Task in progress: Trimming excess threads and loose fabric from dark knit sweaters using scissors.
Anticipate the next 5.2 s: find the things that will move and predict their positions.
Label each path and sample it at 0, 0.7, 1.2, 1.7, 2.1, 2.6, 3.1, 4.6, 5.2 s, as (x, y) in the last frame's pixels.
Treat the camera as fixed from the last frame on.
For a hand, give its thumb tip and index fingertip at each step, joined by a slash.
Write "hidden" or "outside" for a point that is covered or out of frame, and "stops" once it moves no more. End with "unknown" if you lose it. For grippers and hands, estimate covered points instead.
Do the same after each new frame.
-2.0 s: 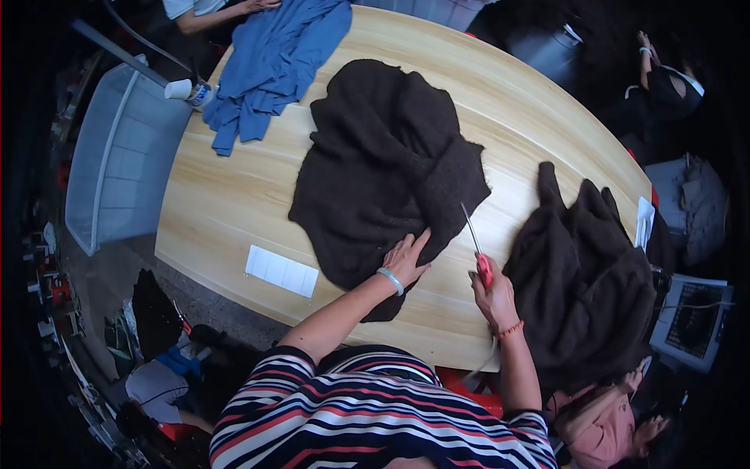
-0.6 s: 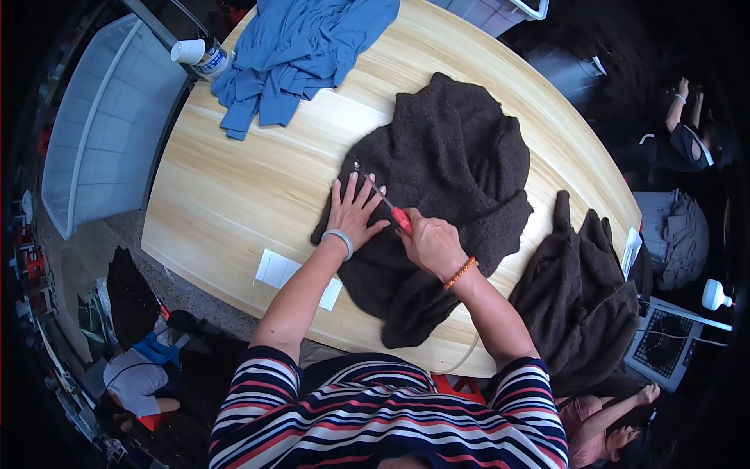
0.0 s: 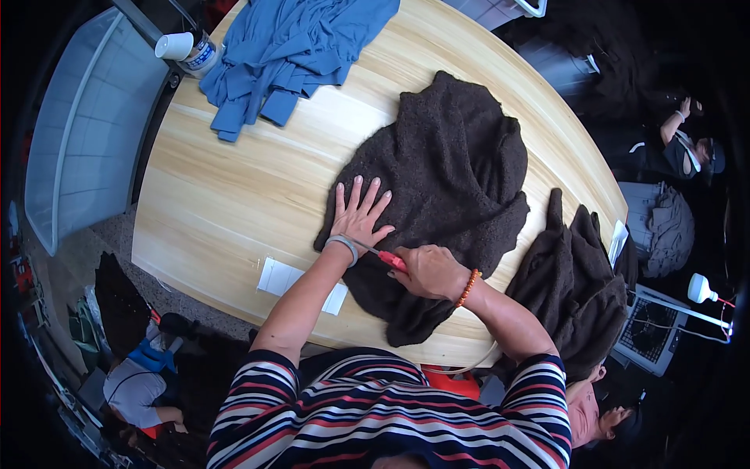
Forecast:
red-handled trimming tool: (383, 256) (400, 201) (400, 233) (411, 241) (526, 195) (519, 262) (471, 253) (503, 342) (421, 327)
dark brown knit sweater: (431, 197) (441, 187) (423, 218) (410, 233) (415, 239) (402, 234) (409, 269) (452, 259) (441, 228)
left hand: (391, 228)/(389, 193) (383, 202)/(383, 169) (376, 204)/(370, 179) (350, 238)/(345, 207) (391, 305)/(399, 276) (361, 296)/(356, 271) (413, 352)/(420, 342) (275, 278)/(287, 256) (369, 304)/(366, 284)
right hand: (395, 272)/(403, 259) (407, 221)/(417, 212) (408, 253)/(419, 244) (415, 263)/(418, 249) (514, 211)/(524, 193) (507, 277)/(509, 263) (479, 275)/(479, 256) (508, 349)/(509, 337) (430, 337)/(434, 324)

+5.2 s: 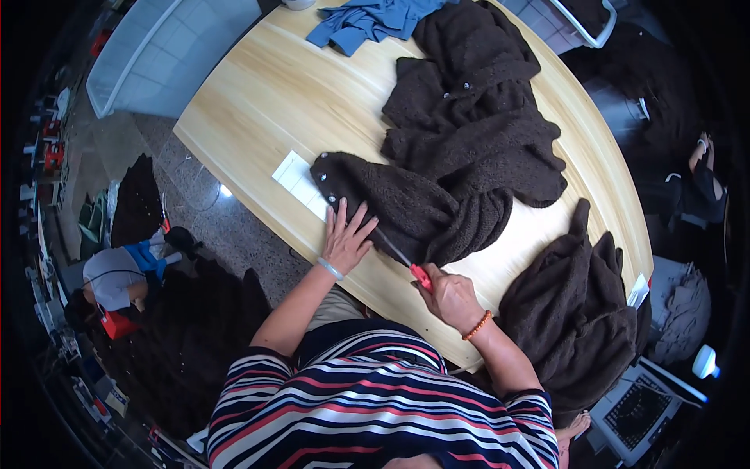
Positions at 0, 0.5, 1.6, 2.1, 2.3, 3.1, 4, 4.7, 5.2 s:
red-handled trimming tool: (414, 270) (383, 240) (380, 242) (372, 219) (376, 206) (394, 267) (442, 294) (468, 333) (527, 356)
dark brown knit sweater: (463, 188) (466, 183) (464, 189) (465, 189) (464, 191) (454, 190) (463, 181) (469, 170) (485, 216)
left hand: (370, 243)/(374, 218) (372, 238)/(378, 216) (344, 199)/(342, 177) (333, 172)/(329, 159) (342, 154)/(341, 138) (345, 217)/(354, 197) (388, 258)/(392, 242) (419, 200)/(430, 199) (487, 337)/(500, 326)
right hand: (419, 284)/(428, 273) (393, 256)/(407, 250) (389, 254)/(400, 245) (380, 234)/(391, 228) (377, 223)/(390, 217) (404, 278)/(417, 273) (443, 312)/(453, 303) (465, 350)/(472, 342) (463, 336)/(471, 329)

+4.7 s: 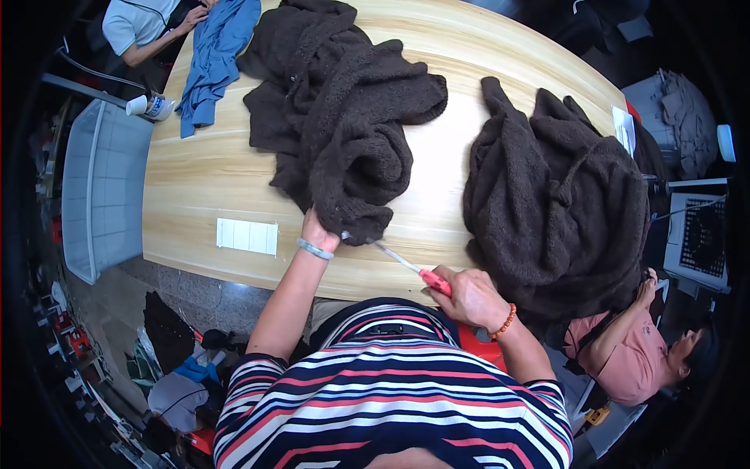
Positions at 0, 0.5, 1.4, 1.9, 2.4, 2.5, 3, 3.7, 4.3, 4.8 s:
red-handled trimming tool: (424, 274) (509, 260) (619, 233) (475, 221) (388, 216) (382, 219) (353, 221) (341, 205) (343, 204) (346, 220)
dark brown knit sweater: (363, 135) (389, 162) (553, 196) stops
dark brown knit sweater: (293, 64) (293, 64) (293, 64) (322, 112) (314, 139) (309, 138) (319, 135) (320, 130) (318, 130) (313, 133)
left hand: (320, 191)/(333, 183) (427, 268)/(439, 249) (397, 157)/(394, 125) (304, 229)/(308, 226) (279, 240)/(268, 225) (296, 251)/(290, 235) (310, 197)/(302, 178) (317, 180)/(310, 169) (322, 188)/(312, 170) (318, 226)/(305, 199)
right hand: (430, 291)/(437, 280) (444, 278)/(450, 267) (608, 230)/(620, 220) (472, 238)/(475, 206) (395, 233)/(385, 201) (391, 237)/(381, 206) (363, 232)/(361, 214) (350, 221)/(362, 211) (352, 218)/(364, 208) (357, 233)/(367, 221)

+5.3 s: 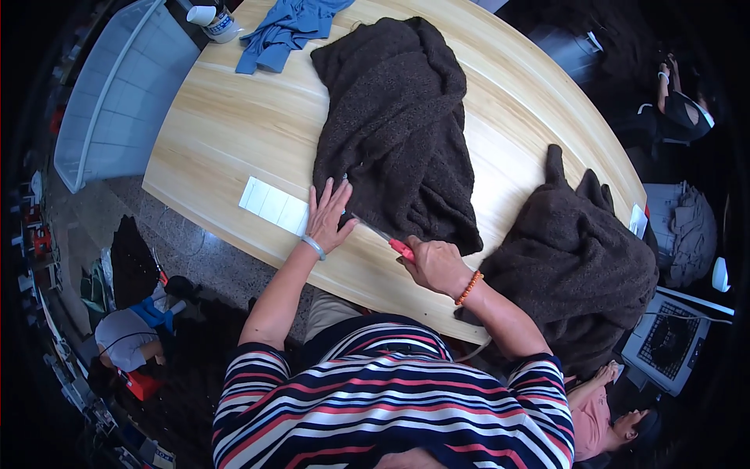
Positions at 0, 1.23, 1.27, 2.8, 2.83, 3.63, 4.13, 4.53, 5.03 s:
red-handled trimming tool: (394, 244) (399, 228) (398, 227) (475, 247) (470, 247) (447, 236) (463, 224) (388, 189) (465, 196)
dark brown knit sweater: (396, 131) (398, 126) (396, 126) (368, 131) (370, 132) (350, 147) (380, 160) (363, 154) (401, 157)
left hand: (354, 219)/(348, 185) (352, 203)/(355, 186) (354, 198)/(356, 181) (344, 229)/(351, 195) (365, 253)/(377, 216) (309, 234)/(296, 212) (398, 292)/(409, 279) (377, 235)/(371, 233) (390, 225)/(394, 225)
right hand: (404, 262)/(414, 252) (406, 245)/(417, 239) (406, 243)/(418, 238) (468, 258)/(474, 253) (466, 260)/(472, 256) (443, 251)/(450, 248) (456, 237)/(463, 233) (389, 213)/(401, 195) (460, 210)/(468, 203)

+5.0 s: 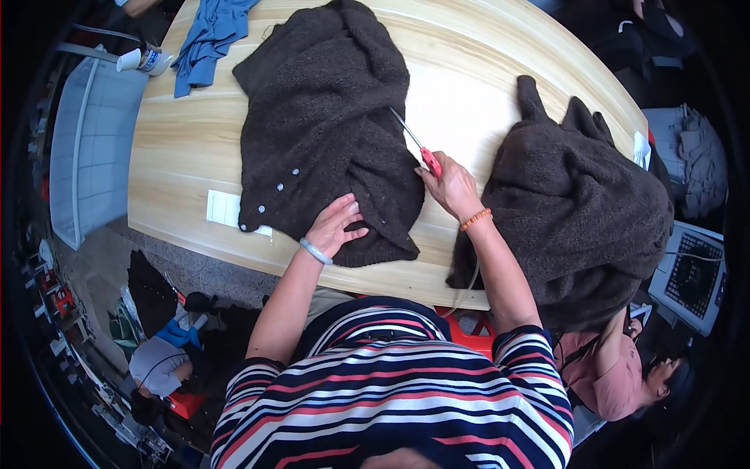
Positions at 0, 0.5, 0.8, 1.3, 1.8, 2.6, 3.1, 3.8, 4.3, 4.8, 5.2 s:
red-handled trimming tool: (425, 155) (417, 238) (418, 218) (427, 255) (417, 253) (433, 287) (416, 298) (351, 177) (416, 219) (411, 265) (399, 239)
dark brown knit sweater: (328, 135) (326, 129) (327, 128) (329, 129) (305, 204) (284, 221) (284, 218) (305, 225) (302, 203) (301, 195) (296, 196)
dark brown knit sweater: hidden hidden hidden hidden (372, 148) (372, 148) (372, 148) (329, 115) (362, 79) stops
left hand: (351, 204)/(356, 202) (355, 190)/(353, 187) (346, 179)/(351, 178) (372, 195)/(370, 196) (364, 201)/(365, 203) (350, 231)/(352, 216) (347, 228)/(349, 217) (360, 287)/(359, 281) (330, 207)/(333, 199) (338, 220)/(311, 189) (328, 219)/(281, 192)
right hand: (422, 172)/(431, 162) (421, 255)/(434, 249) (423, 235)/(433, 225) (435, 271)/(445, 262) (426, 267)/(440, 261) (440, 302)/(449, 291) (424, 310)/(434, 297) (370, 195)/(365, 172) (421, 239)/(417, 210) (423, 283)/(419, 259) (410, 256)/(409, 235)

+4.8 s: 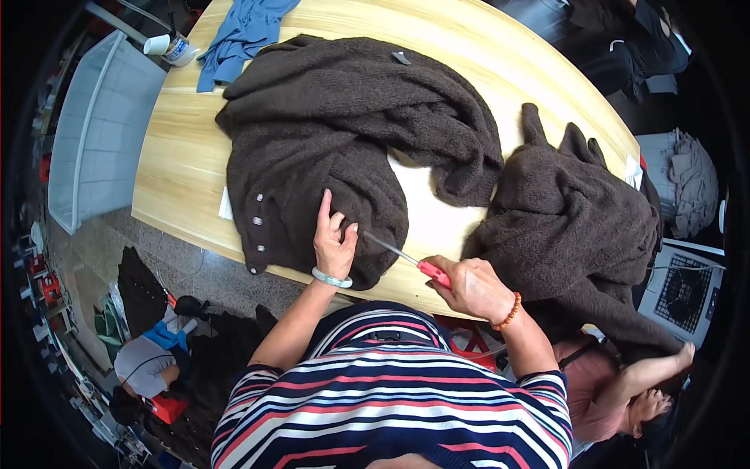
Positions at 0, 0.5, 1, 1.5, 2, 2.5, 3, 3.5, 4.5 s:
red-handled trimming tool: (423, 267) (411, 244) (434, 221) (479, 284) (474, 301) (458, 228) (431, 177) (414, 165) (472, 154)
dark brown knit sweater: (314, 202) (307, 204) (259, 217) (656, 220) (570, 228) stops
dark brown knit sweater: (375, 94) (375, 94) (375, 94) (375, 94) (375, 94) (332, 170) (320, 179) (330, 158) (334, 147)
left hand: (353, 225)/(330, 193) (338, 227)/(296, 196) (397, 67)/(393, 9) unknown
right hand: (434, 283)/(430, 262) (421, 261)/(420, 242) (439, 243)/(443, 229) (472, 290)/(477, 278) (466, 310)/(473, 297) (455, 242)/(461, 225) (429, 195)/(428, 181) (408, 185)/(423, 165) (463, 165)/(466, 165)

